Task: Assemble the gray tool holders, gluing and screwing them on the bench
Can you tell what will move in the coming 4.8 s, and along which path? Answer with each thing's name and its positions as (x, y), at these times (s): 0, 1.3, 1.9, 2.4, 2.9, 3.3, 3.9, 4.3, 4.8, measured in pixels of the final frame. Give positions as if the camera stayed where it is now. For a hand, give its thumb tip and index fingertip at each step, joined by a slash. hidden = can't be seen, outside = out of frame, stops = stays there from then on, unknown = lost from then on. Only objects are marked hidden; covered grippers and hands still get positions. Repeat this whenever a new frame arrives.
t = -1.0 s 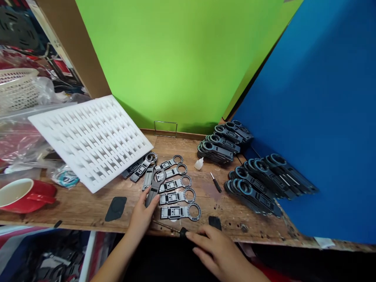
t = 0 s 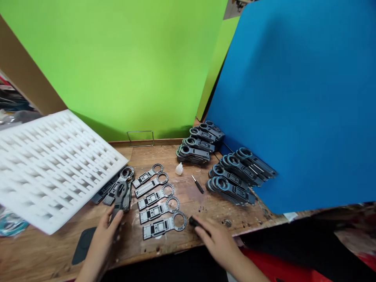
gray tool holder with ring end: (119, 201) (164, 211) (149, 156) (145, 165) stops
orange and black screwdriver: (195, 223) (205, 199) stops
small white glue bottle: (179, 169) (179, 169) (179, 169) (179, 169) (179, 169) (182, 172) (185, 205) (181, 209) (180, 206)
left hand: (125, 209)/(121, 206) (161, 220)/(163, 206) (150, 157)/(148, 155) (140, 165)/(144, 162) (152, 212)/(154, 201) (165, 231)/(165, 213) (165, 229)/(167, 217) stops
right hand: (197, 228)/(191, 216) (175, 217)/(175, 212) (192, 220)/(190, 215) unknown

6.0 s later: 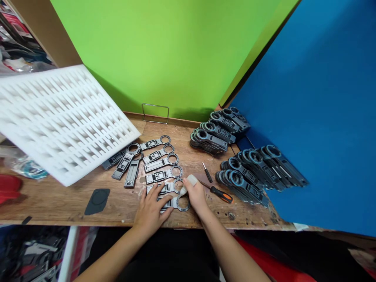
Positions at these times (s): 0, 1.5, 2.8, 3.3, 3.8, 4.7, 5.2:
small white glue bottle: (189, 183) (206, 194) (185, 173) (194, 170) (198, 179) (188, 165) (182, 164)
left hand: (169, 205)/(172, 197) (170, 206)/(172, 197) (170, 206)/(172, 197) (170, 206)/(173, 197) (170, 206)/(172, 197) (168, 176)/(167, 169) (168, 176)/(167, 169)
right hand: (184, 179)/(185, 186) (203, 187)/(202, 194) (181, 170)/(182, 175) (191, 167)/(190, 172) (193, 176)/(192, 181) (184, 162)/(185, 168) (177, 161)/(179, 167)

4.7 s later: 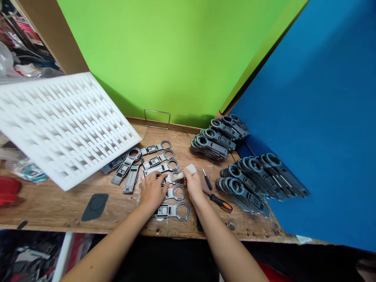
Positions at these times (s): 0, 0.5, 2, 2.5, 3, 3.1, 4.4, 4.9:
small white glue bottle: (188, 172) (182, 170) (194, 169) (198, 166) (183, 158) (182, 158) (182, 150) (188, 152)
left hand: (168, 182)/(167, 175) (168, 182)/(167, 175) (167, 182)/(167, 175) (167, 180)/(166, 172) (166, 170)/(164, 163) stops
right hand: (184, 168)/(185, 174) (178, 168)/(179, 173) (189, 166)/(190, 172) (195, 161)/(195, 168) (179, 155)/(182, 160) (178, 155)/(180, 160) (179, 148)/(181, 152) (184, 150)/(185, 154)

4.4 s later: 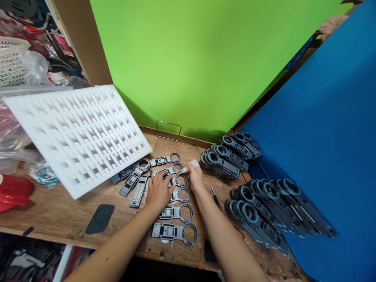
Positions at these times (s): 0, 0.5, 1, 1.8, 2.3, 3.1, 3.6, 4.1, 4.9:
small white glue bottle: (192, 165) (198, 168) (199, 174) (188, 162) (183, 159) (190, 155) (193, 159) (189, 156) (182, 151)
right hand: (189, 162)/(190, 167) (194, 166)/(194, 169) (195, 172)/(196, 175) (185, 159)/(185, 165) (179, 157)/(180, 162) (187, 152)/(187, 157) (190, 156)/(190, 161) unknown

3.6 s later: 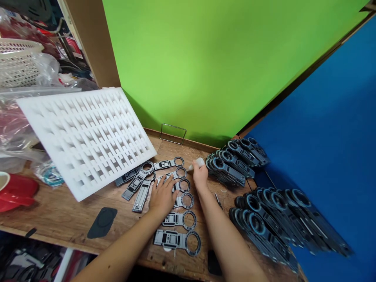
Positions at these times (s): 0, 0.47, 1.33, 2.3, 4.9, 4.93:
small white glue bottle: (197, 164) (193, 160) (187, 155) (190, 150) (196, 164) (196, 164)

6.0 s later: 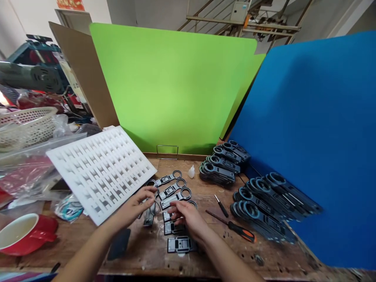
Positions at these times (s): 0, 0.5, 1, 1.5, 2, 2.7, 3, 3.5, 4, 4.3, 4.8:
left hand: (153, 198)/(153, 204) (179, 223)/(183, 223) (185, 229)/(186, 228) (187, 230)/(194, 228) (194, 228)/(197, 224) (108, 204)/(111, 203) (127, 213)/(132, 213) (177, 214)/(183, 211) (182, 214)/(185, 212) (182, 215)/(189, 213) (184, 215)/(190, 208)
right hand: (176, 202)/(171, 205) (197, 208)/(199, 208) (201, 217)/(198, 220) (208, 230)/(199, 222) (207, 229)/(198, 225) (195, 230)/(188, 227) (191, 228)/(183, 223) (196, 208)/(192, 209) (197, 204)/(195, 207) (198, 208)/(194, 206) (201, 216)/(194, 210)

